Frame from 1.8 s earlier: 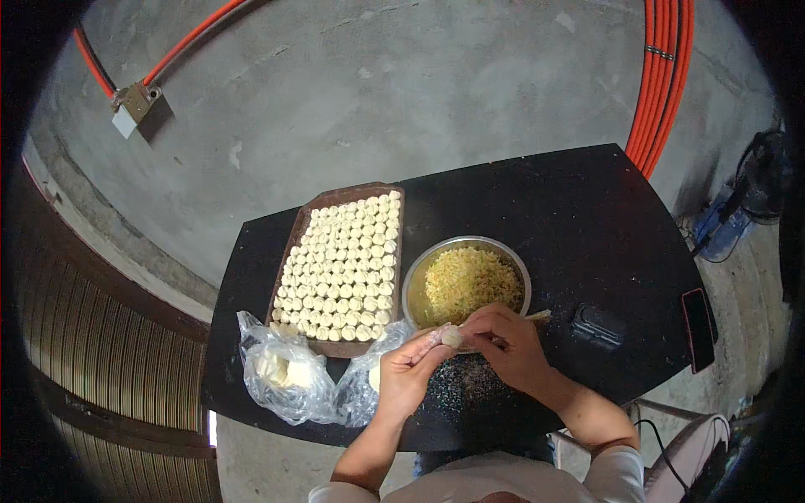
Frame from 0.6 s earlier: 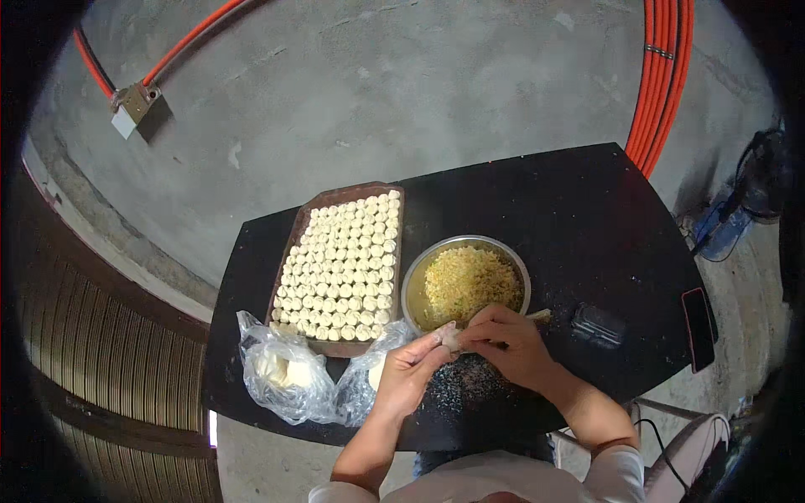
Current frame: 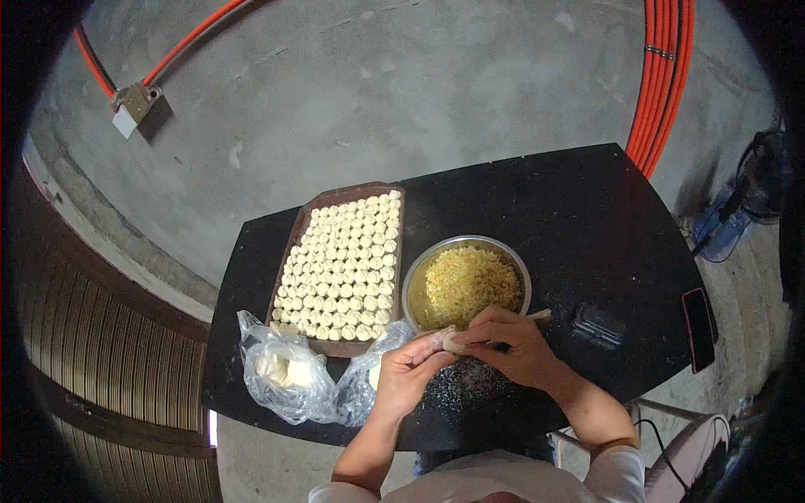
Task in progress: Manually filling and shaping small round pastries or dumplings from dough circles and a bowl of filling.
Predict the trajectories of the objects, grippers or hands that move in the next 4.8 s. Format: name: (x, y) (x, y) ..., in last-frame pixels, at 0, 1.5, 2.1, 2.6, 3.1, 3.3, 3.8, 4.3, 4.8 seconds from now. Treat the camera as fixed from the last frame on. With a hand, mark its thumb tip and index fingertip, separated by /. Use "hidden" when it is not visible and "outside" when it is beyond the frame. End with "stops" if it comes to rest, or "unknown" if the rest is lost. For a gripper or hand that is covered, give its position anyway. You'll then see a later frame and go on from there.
right hand: (469, 353)/(460, 340) (467, 355)/(471, 343) (470, 352)/(464, 347) (463, 364)/(459, 328) (461, 367)/(458, 339) (462, 364)/(458, 340) (460, 368)/(453, 341) (458, 364)/(459, 333) (465, 367)/(452, 338)

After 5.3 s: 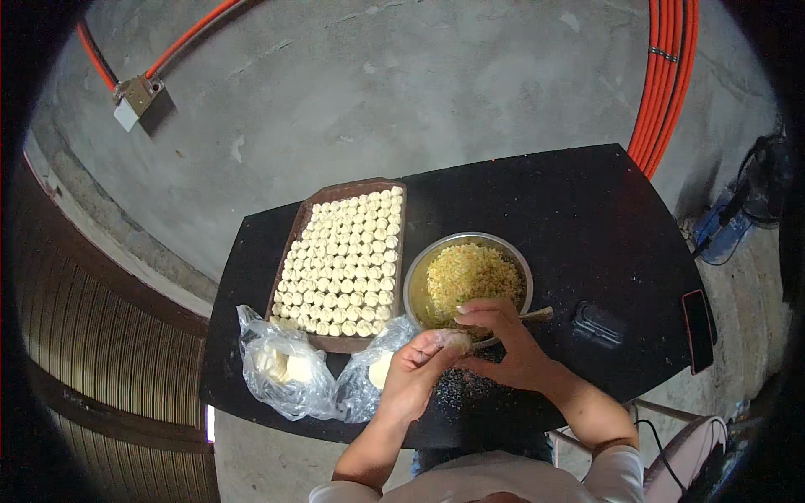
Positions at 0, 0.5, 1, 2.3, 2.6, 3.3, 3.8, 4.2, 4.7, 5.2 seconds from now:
small pleated dumpling: (457, 342) (464, 347) (467, 350) (462, 343) (461, 342) (464, 348) (462, 345) (467, 343) (461, 342) (432, 338)
left hand: (452, 352)/(459, 334) (457, 355)/(465, 336) (465, 351)/(476, 340) (459, 351)/(462, 331) (459, 347)/(466, 331) (463, 353)/(466, 336) (466, 352)/(460, 326) (464, 359)/(457, 330) (459, 360)/(452, 332) (430, 348)/(426, 325)
right hand: (462, 362)/(461, 325) (466, 363)/(459, 337) (467, 367)/(459, 342) (463, 362)/(460, 333) (465, 361)/(461, 332) (465, 367)/(459, 340) (467, 362)/(461, 338) (468, 361)/(468, 329) stops

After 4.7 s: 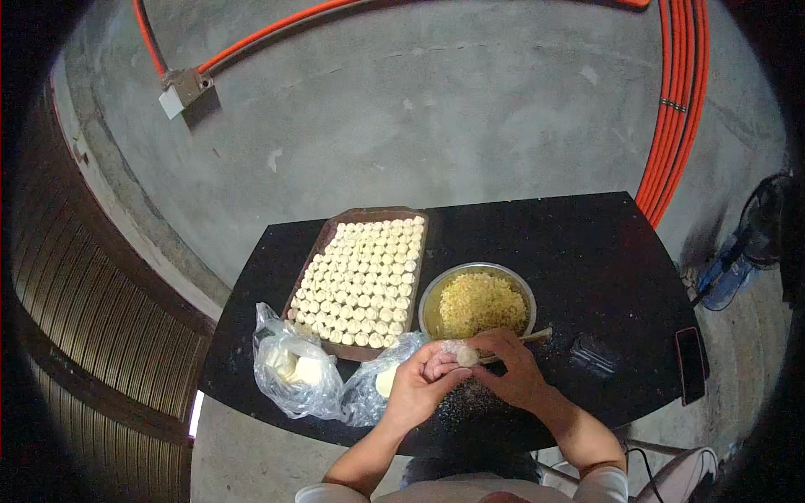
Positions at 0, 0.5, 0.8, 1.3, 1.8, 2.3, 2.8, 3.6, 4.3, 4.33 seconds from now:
small pleated dumpling: (467, 357) (441, 352) hidden hidden hidden hidden hidden hidden hidden hidden
round dough wrapper: (387, 382) (387, 382) (387, 382) (387, 382) (387, 382) (387, 382) (387, 382) (392, 372) (457, 344) (459, 343)
left hand: (464, 372)/(460, 347) (439, 360)/(437, 340) (307, 300)/(314, 295) (322, 245)/(314, 238) (326, 246)/(324, 243) (327, 252)/(329, 248) (319, 265)/(321, 257) (374, 406)/(369, 393) (447, 337)/(462, 331) (448, 336)/(463, 329)
right hand: (473, 370)/(473, 344) (469, 374)/(475, 340) (482, 370)/(480, 344) (515, 357)/(510, 355) (514, 355)/(510, 353) (510, 358)/(505, 355) (465, 381)/(455, 373) (402, 371)/(402, 370) (469, 354)/(471, 340) (471, 357)/(476, 343)

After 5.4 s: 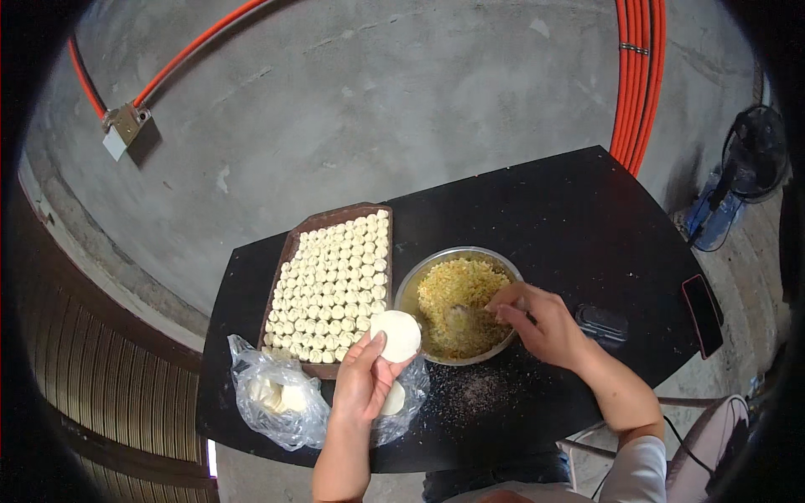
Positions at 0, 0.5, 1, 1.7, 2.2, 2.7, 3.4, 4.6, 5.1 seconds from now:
round dough wrapper: (395, 336) (391, 338) (389, 336) (425, 345) (425, 345) (417, 343) (420, 345) (433, 354) (432, 355)
metal spoon: (491, 311) (470, 331) (481, 322) (478, 339) (489, 332) (517, 312) (502, 316) (509, 311) (509, 311)
left hand: (379, 335)/(392, 320) (378, 338)/(389, 322) (374, 335)/(386, 322) (407, 350)/(419, 334) (407, 351)/(419, 333) (399, 350)/(413, 330) (406, 355)/(421, 329) (411, 356)/(432, 338) (419, 363)/(431, 338)
right hand: (503, 311)/(496, 305) (489, 348)/(481, 337) (501, 308)/(497, 312) (511, 362)/(500, 360) (525, 337)/(519, 341) (557, 314)/(543, 319) (530, 283)/(532, 288) (462, 358)/(457, 348) (463, 356)/(458, 346)

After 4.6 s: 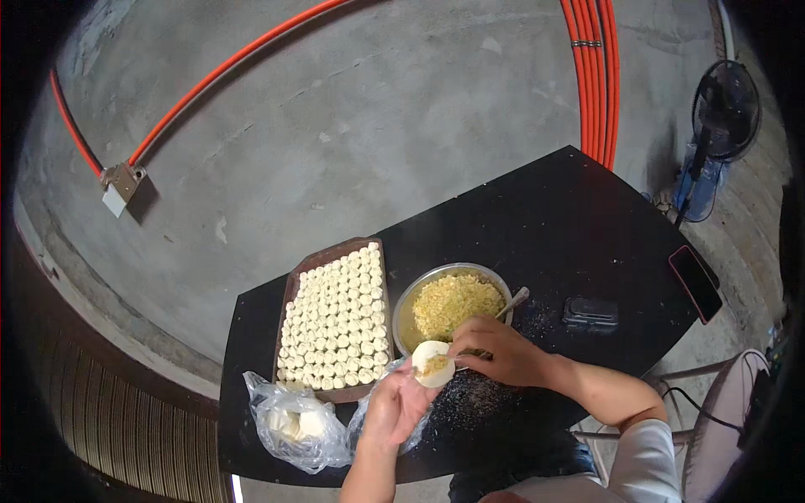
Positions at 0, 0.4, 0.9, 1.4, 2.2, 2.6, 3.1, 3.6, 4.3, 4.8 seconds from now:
round dough wrapper: (433, 363) (432, 364) (436, 365) (441, 360) (438, 366) (443, 369) (441, 373) stops
left hand: (413, 368)/(431, 351) (422, 374)/(430, 350) (419, 371)/(431, 351) (418, 359)/(439, 346) (423, 367)/(441, 351) (431, 370)/(445, 355) (431, 370)/(444, 359) (438, 373)/(450, 363) (436, 375)/(439, 360) (437, 376)/(439, 362)
right hand: (460, 363)/(453, 356) (461, 362)/(454, 353) (465, 363)/(456, 353) (475, 360)/(460, 344) (468, 365)/(465, 355) (467, 360)/(468, 347) (465, 365)/(458, 352) stops

